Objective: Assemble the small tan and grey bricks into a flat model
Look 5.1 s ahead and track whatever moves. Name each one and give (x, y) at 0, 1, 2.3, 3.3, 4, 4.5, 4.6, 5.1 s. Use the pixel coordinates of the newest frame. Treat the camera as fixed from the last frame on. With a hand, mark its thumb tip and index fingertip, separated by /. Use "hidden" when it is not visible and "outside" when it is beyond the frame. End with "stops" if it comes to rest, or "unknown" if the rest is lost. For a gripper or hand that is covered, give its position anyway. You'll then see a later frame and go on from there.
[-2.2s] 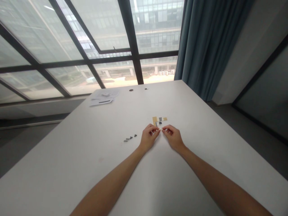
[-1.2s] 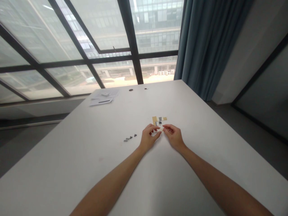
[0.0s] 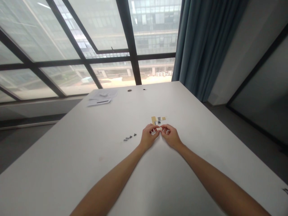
small white brick plate: (159, 129) (159, 129) (165, 122) stops
small grey brick: (125, 140) (125, 140) (125, 140) (124, 141) (125, 141) (123, 140) (123, 140) (156, 134)
left hand: (159, 131)/(160, 128) (159, 131)/(159, 128) (154, 128)/(158, 128) (123, 142)/(124, 139) (125, 142)/(122, 143) (123, 141)/(122, 142) (123, 141)/(122, 142) (154, 137)/(155, 136)
right hand: (161, 131)/(160, 128) (163, 131)/(160, 128) (164, 122)/(164, 122) (160, 131)/(160, 134) (159, 136)/(159, 140) (159, 137)/(159, 141) (159, 137)/(158, 141) (158, 135)/(156, 135)

